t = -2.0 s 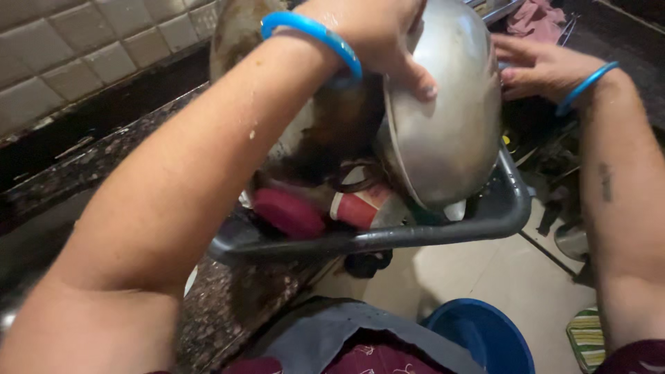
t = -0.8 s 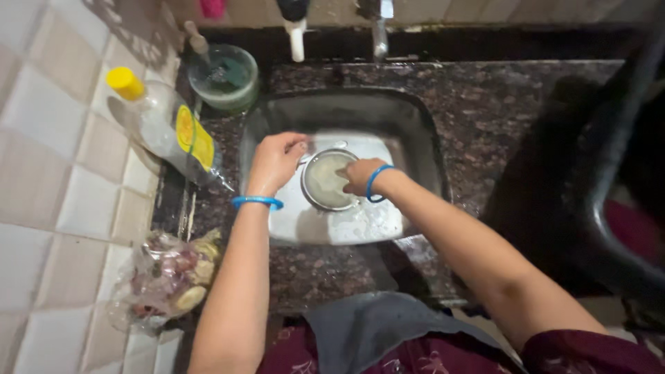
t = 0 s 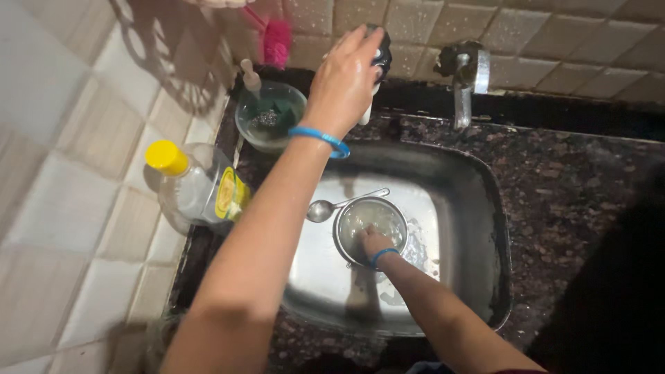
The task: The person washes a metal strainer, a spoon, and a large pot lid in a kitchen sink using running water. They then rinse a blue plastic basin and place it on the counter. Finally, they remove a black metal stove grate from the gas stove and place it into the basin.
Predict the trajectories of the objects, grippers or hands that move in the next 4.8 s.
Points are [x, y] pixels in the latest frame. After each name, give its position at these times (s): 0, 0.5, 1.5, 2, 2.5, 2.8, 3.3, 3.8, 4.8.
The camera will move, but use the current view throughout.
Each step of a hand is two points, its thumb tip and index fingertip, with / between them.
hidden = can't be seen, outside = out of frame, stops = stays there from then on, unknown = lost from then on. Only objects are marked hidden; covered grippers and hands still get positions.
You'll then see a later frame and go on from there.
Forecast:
small steel spoon: hidden hidden hidden hidden hidden [368, 193] outside hidden hidden
black tap knob: [374, 50] [362, 39] [369, 66] [369, 66] [382, 70] [377, 61] [381, 72] stops
left hand: [373, 70]/[373, 31] [378, 67]/[372, 31] [367, 137]/[373, 139] [387, 133]/[378, 132] [397, 82]/[366, 59] [382, 69]/[368, 48] [385, 155]/[366, 142] outside [347, 181]/[340, 177]
right hand: [366, 241]/[362, 234] [346, 153]/[346, 165] [368, 148]/[361, 162] [363, 178]/[358, 177] [354, 169]/[351, 169] [383, 199]/[384, 196] outside outside [607, 270]/[625, 268]

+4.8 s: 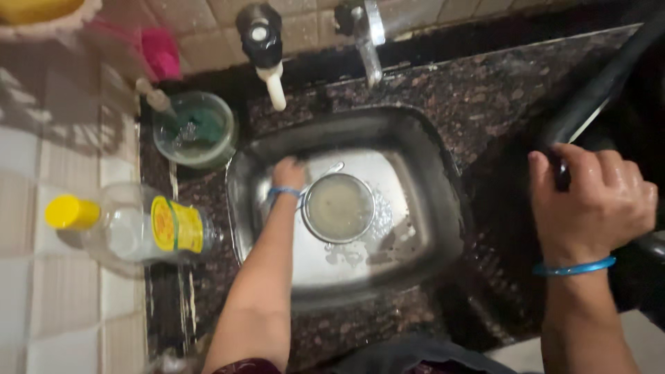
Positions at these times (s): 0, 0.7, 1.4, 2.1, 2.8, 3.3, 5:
long steel serving spoon: [320, 177] [295, 164] [295, 158] [298, 154] [301, 149] [289, 127] [267, 140]
black tap knob: [261, 39] [261, 39] [261, 39] [261, 39] [277, 50] [269, 56] [267, 46]
left hand: [304, 163]/[296, 161] [278, 187]/[272, 187] [302, 131]/[295, 133] [245, 78]/[237, 70] [290, 57]/[267, 35] [318, 134]/[296, 111] [286, 117]/[292, 118]
right hand: [547, 176]/[561, 168] [251, 82]/[256, 23] [308, 121]/[313, 100] [324, 152]/[311, 169] [316, 160]/[314, 163] [311, 158]/[307, 159] [249, 52]/[263, 40]

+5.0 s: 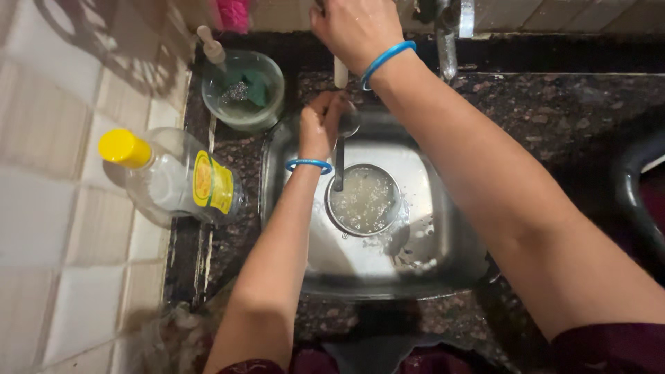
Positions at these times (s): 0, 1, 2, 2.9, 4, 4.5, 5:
shallow round steel dish: [363, 199] [363, 199] [363, 199] [363, 199] [348, 135] [337, 133] [336, 123]
long steel serving spoon: [342, 145] [361, 122] outside hidden hidden hidden hidden
black tap knob: [335, 8] hidden [378, 4] [378, 4] hidden [308, 3] [308, 3]
left hand: [338, 97]/[343, 98] [299, 47]/[316, 55] [602, 130]/[601, 112] [354, 140]/[341, 135] [318, 129]/[312, 118] [307, 116]/[310, 117] [306, 116]/[306, 113]
right hand: [313, 13]/[331, 0] [410, 201]/[399, 158] outside [489, 252]/[474, 227] unknown

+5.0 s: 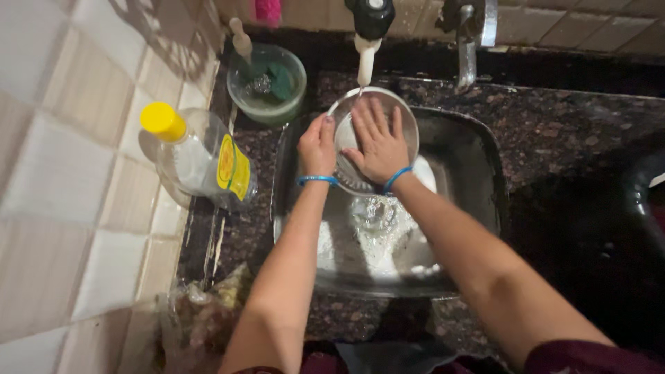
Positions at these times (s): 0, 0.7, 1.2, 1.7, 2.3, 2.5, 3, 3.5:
shallow round steel dish: [371, 140] [361, 139] [367, 137] [387, 133] [373, 128] [363, 119] [360, 118] [354, 125]
left hand: [324, 121]/[323, 116] [305, 139]/[307, 139] [311, 136]/[310, 123] [335, 153]/[338, 149] [319, 141]/[325, 134] [315, 142]/[318, 136] [305, 148]/[307, 142] [301, 150]/[302, 140]
right hand: [346, 149]/[359, 108] [370, 191]/[370, 179] [393, 188]/[378, 178] [418, 95]/[415, 87] [353, 124]/[349, 99] [399, 116]/[408, 84] [393, 164]/[410, 130] [396, 162]/[405, 136]

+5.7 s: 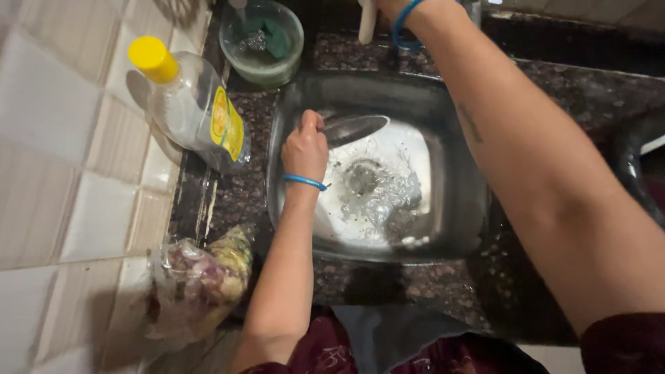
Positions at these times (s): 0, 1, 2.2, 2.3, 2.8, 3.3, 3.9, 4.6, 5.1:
shallow round steel dish: [351, 130] outside outside stops
small steel spoon: hidden hidden hidden hidden hidden [362, 117] [365, 71] [347, 19] hidden
left hand: [316, 131]/[318, 120] outside [510, 104]/[520, 76] [434, 97]/[434, 73] [335, 146]/[334, 136] [341, 126]/[330, 117] outside outside outside/[340, 7]

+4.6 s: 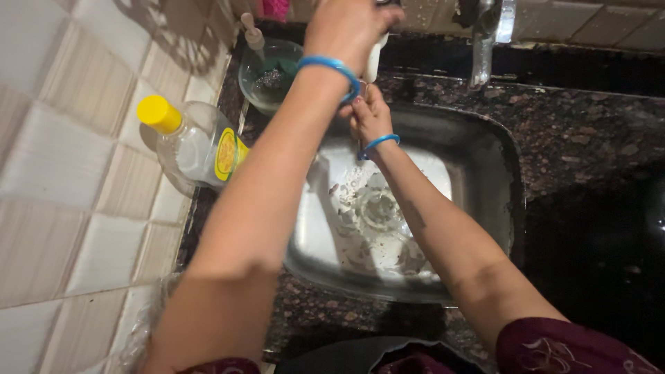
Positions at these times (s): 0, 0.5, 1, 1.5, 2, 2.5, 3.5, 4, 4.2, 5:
small steel spoon: [363, 99] hidden hidden hidden [423, 164] hidden hidden hidden hidden hidden
black tap knob: [384, 8] [373, 19] [380, 31] [387, 14] stops
left hand: [381, 8]/[365, 14] [350, 75]/[355, 92] [397, 27]/[376, 30] [382, 129]/[384, 124] [420, 129]/[427, 127] outside [330, 230]/[329, 215] [341, 231]/[341, 218] stops
right hand: [357, 98]/[353, 97] [365, 99]/[354, 113] [350, 114]/[345, 110] [387, 128]/[382, 159] [433, 199]/[424, 215] [458, 252]/[469, 229] [395, 208]/[390, 196] [382, 217]/[384, 201] [380, 220]/[382, 205] [387, 221]/[386, 220]

